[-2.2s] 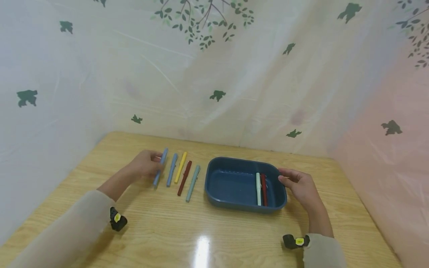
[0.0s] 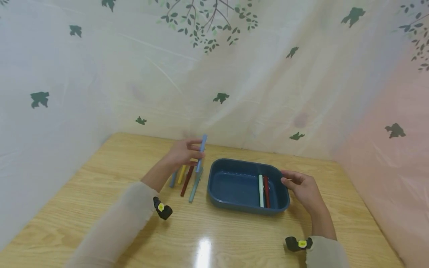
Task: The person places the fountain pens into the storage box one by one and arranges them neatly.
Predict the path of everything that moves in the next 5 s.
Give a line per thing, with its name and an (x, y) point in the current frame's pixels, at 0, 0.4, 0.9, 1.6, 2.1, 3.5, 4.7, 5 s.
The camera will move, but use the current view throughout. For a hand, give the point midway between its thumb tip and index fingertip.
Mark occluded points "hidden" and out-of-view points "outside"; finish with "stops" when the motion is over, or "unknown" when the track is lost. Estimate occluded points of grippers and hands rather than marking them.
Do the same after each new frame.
blue fountain pen: (202, 154) (210, 155) (221, 158) (233, 161) (242, 168) (254, 187) stops
left hand: (205, 148) (214, 149) (225, 153) (237, 155) (246, 163) (257, 185) (257, 188) (256, 189)

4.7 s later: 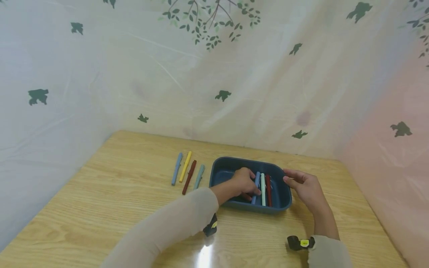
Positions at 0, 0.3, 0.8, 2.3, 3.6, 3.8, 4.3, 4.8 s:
left hand: (258, 187) (258, 187) (256, 188) (259, 187) (254, 177) (249, 171) (231, 159) (213, 156)

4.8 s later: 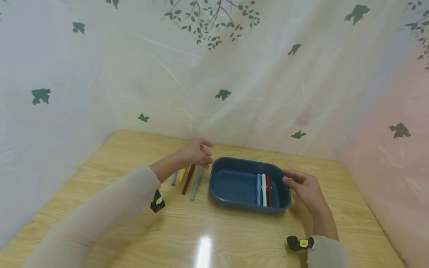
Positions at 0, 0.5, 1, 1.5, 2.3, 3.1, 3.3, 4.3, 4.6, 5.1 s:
blue fountain pen: (175, 175) (175, 175) (175, 175) (189, 164) (189, 167) (187, 165) (187, 163) (196, 152) (201, 149) (212, 147)
left hand: (214, 154) (197, 155) (184, 159) (181, 159) (181, 163) (180, 162) (180, 159) (186, 147) (190, 145) (202, 143)

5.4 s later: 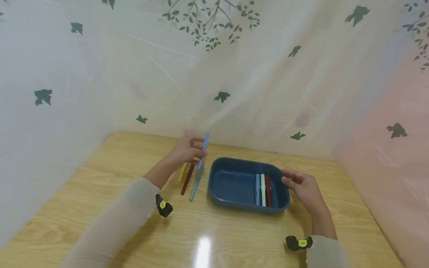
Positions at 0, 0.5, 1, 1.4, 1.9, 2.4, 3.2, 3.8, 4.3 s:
blue fountain pen: (203, 151) (216, 153) (228, 158) (235, 164) (243, 171) (246, 179) (247, 186) (248, 188) (250, 188)
left hand: (207, 147) (221, 149) (233, 153) (240, 159) (248, 167) (251, 175) (250, 184) stops

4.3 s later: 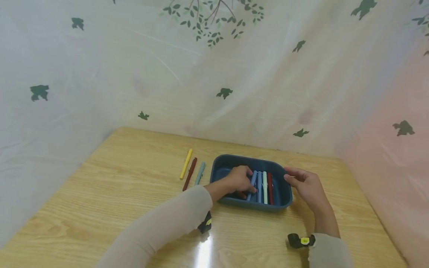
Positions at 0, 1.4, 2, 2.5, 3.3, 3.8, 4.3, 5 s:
left hand: (254, 184) (254, 186) (253, 181) (248, 169) (220, 156) (198, 154) (189, 160) (185, 164)

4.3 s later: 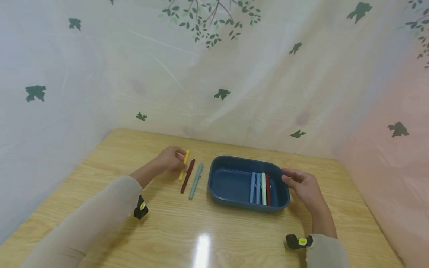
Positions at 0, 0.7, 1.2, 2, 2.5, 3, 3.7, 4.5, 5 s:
yellow fountain pen: (184, 165) (183, 165) (182, 164) (177, 161) (175, 156) (177, 151) (188, 145) (216, 137) (229, 142)
left hand: (187, 161) (183, 164) (183, 162) (177, 158) (175, 155) (177, 150) (189, 143) (212, 139) (226, 143)

